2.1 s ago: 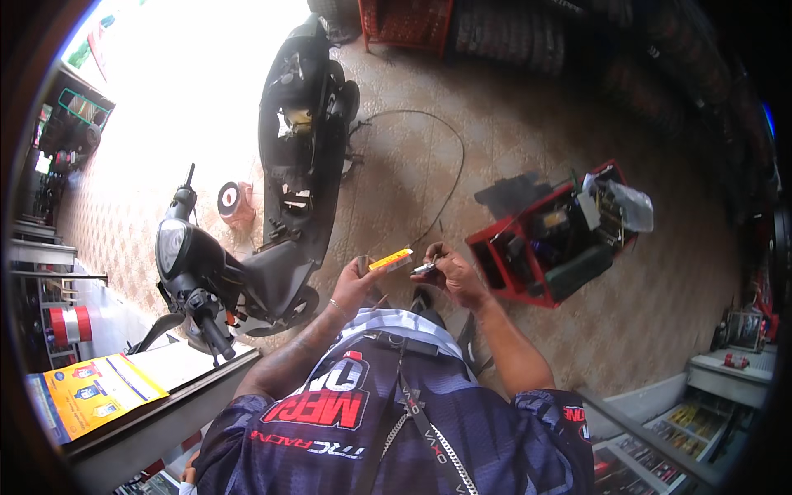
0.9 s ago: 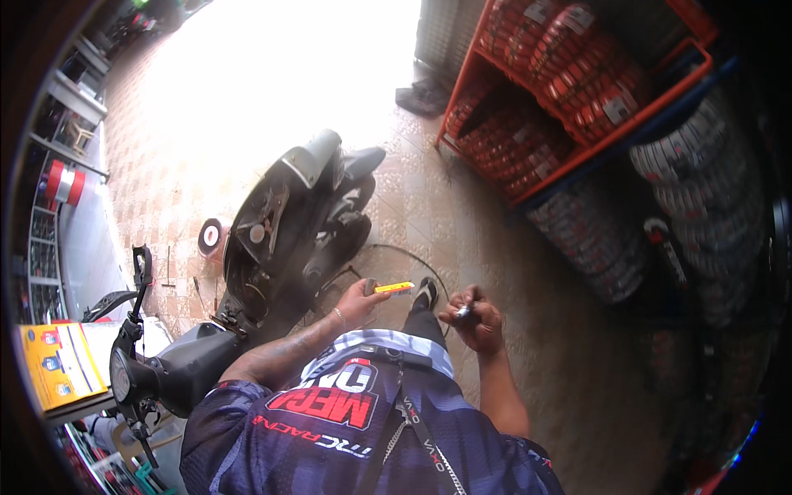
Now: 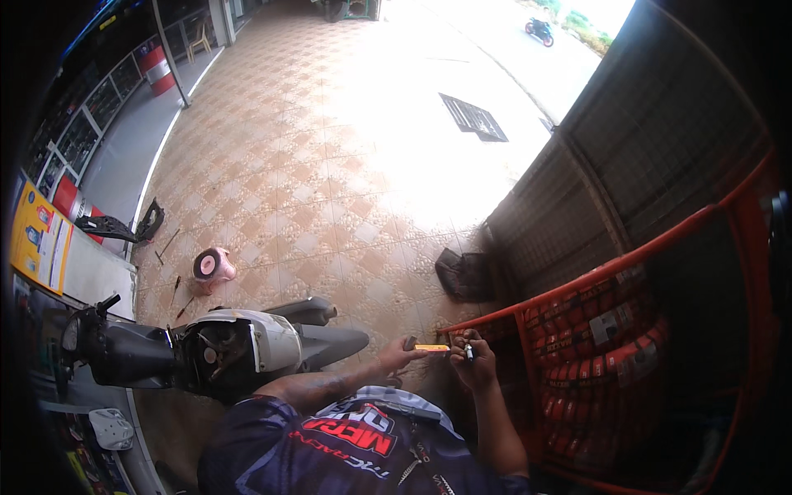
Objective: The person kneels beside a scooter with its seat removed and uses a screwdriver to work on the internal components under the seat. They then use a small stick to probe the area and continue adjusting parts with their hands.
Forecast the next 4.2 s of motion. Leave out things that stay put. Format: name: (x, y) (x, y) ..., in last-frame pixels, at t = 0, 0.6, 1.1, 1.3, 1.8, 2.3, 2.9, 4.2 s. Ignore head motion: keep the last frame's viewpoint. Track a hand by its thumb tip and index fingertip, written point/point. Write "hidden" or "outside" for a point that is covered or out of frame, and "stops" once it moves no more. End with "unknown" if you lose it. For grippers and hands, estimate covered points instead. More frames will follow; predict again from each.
yellow spark plug box: (431, 348) (384, 253) (330, 220) (306, 218) (248, 229) (190, 226) hidden hidden
spark plug: (469, 353) (407, 208) (363, 188) (339, 182) (290, 170) (173, 231) hidden hidden
metal socket wrench: (410, 343) (369, 262) (321, 233) (300, 230) (240, 234) (192, 237) hidden (196, 310)
left hand: (426, 354)/(416, 351) (387, 254)/(380, 262) (333, 219)/(330, 230) (311, 218)/(307, 228) (249, 226)/(254, 237) (192, 223)/(195, 233) (164, 266)/(170, 269) (188, 307)/(195, 311)
right hand: (473, 341)/(469, 335) (398, 201)/(391, 203) (366, 186)/(360, 191) (398, 197)/(396, 200) (284, 171)/(285, 175) (172, 225)/(171, 232) (153, 275)/(152, 284) (177, 314)/(178, 315)

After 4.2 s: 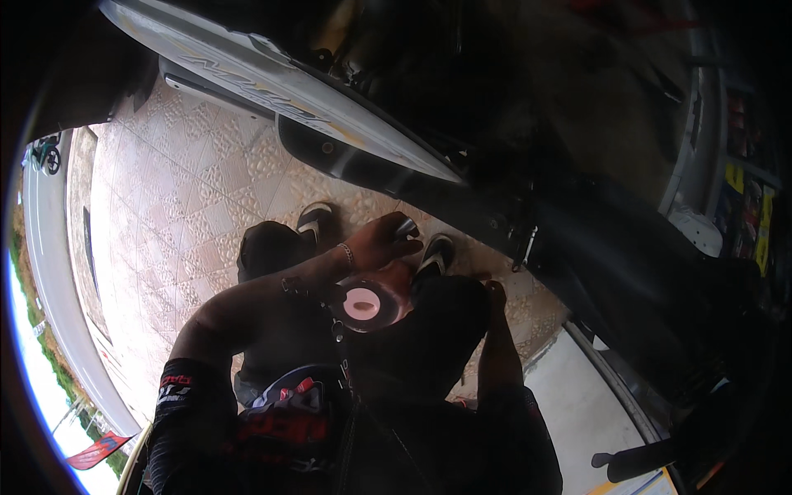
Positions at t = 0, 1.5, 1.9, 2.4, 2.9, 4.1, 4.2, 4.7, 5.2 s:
metal socket wrench: (405, 229) (405, 205) (411, 208) (415, 210) (416, 210) (421, 210) stops
left hand: (417, 248)/(412, 231) (419, 223)/(413, 206) (420, 228)/(414, 207) (425, 233)/(424, 209) (428, 232)/(426, 208) (431, 230)/(431, 211) stops
right hand: (487, 282)/(488, 281) (477, 171)/(482, 161) (467, 169)/(467, 163) (457, 161)/(455, 157) (458, 156)/(455, 147) (463, 153)/(460, 143) stops

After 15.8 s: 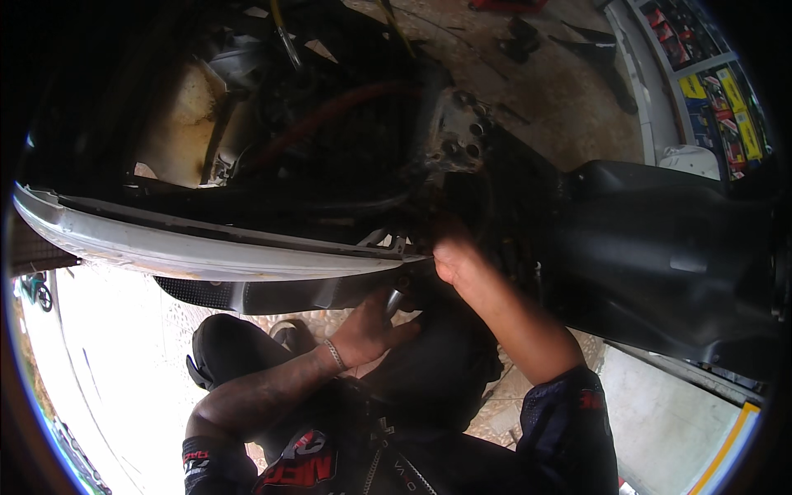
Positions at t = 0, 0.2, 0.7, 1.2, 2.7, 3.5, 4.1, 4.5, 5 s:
metal socket wrench: (394, 302) (393, 300) (398, 295) (388, 275) hidden hidden hidden hidden hidden
thin rusty rod tool: hidden hidden hidden hidden (435, 228) (460, 266) (456, 256) (460, 258) hidden
left hand: (417, 328)/(408, 284) (418, 328)/(407, 285) (416, 319)/(407, 280) (408, 291)/(411, 263) (466, 303)/(446, 245) (463, 312)/(439, 252) stops
right hand: (414, 215)/(405, 210) (412, 215)/(401, 213) (412, 222)/(405, 213) (392, 321)/(403, 281) (452, 244)/(450, 247) (438, 234)/(423, 231) (420, 233)/(414, 228) (432, 237)/(419, 224) (432, 240)/(428, 225)

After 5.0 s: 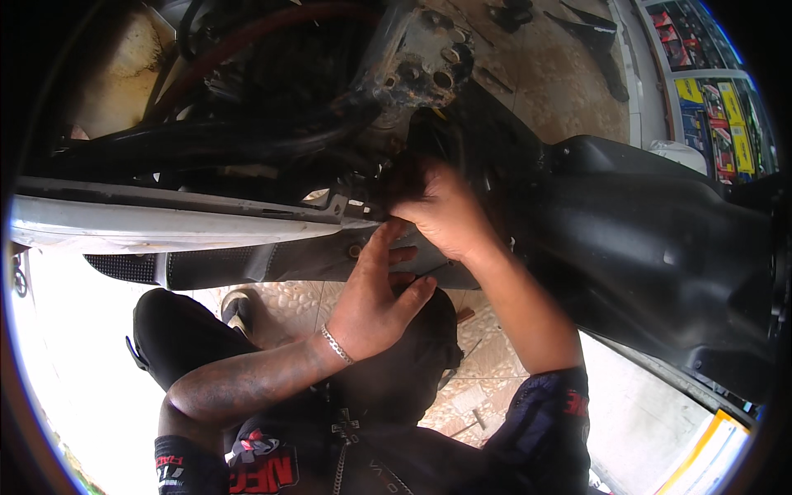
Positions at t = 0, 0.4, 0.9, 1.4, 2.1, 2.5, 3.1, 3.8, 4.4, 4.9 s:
left hand: (423, 285)/(400, 220) (425, 277)/(403, 219) (434, 271)/(409, 215) (434, 265)/(417, 216) (425, 235)/(428, 224) (429, 218)/(436, 222) (424, 220)/(433, 225) (424, 212)/(432, 228) (425, 211)/(432, 229) (425, 205)/(438, 220)
right hand: (390, 203)/(386, 185) (386, 197)/(378, 171) (387, 197)/(378, 173) (396, 198)/(382, 169) (391, 193)/(384, 169) (390, 195)/(391, 168) (445, 246)/(447, 227) (454, 241)/(460, 229) (476, 244)/(465, 236) (484, 207)/(477, 191)

